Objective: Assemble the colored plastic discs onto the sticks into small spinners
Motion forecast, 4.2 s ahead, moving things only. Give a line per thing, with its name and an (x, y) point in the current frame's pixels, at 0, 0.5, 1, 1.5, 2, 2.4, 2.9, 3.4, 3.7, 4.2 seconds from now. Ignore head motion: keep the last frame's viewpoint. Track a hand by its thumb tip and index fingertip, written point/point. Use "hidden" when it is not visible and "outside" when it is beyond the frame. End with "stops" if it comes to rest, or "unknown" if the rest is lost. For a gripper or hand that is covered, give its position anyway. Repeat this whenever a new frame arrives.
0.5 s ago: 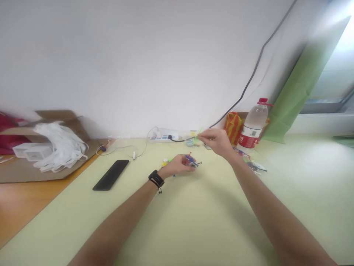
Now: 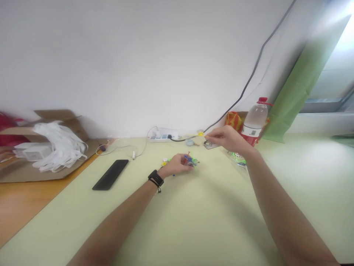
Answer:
clear plastic bag of colored spinner parts: (190, 161) (190, 163) (191, 161) (193, 164) (194, 166) (188, 159) (191, 156) (187, 152) stops
yellow plastic disc and stick: (201, 134) (204, 141) (197, 158) (196, 160) (197, 162) hidden hidden hidden hidden hidden
left hand: (195, 170)/(191, 165) (196, 172)/(192, 166) (197, 169)/(195, 166) (199, 165)/(198, 160) (196, 156)/(195, 157) (189, 147)/(188, 147) (180, 142)/(182, 140) (183, 144)/(181, 137) (182, 142)/(180, 139) (182, 143)/(180, 142)
right hand: (206, 139)/(207, 143) (208, 143)/(215, 150) (205, 142)/(205, 145) (202, 145)/(200, 143) (201, 153)/(199, 148) (198, 148)/(196, 145) (200, 142)/(197, 141) (194, 140)/(194, 138) (195, 136)/(195, 139) (194, 142)/(192, 141)

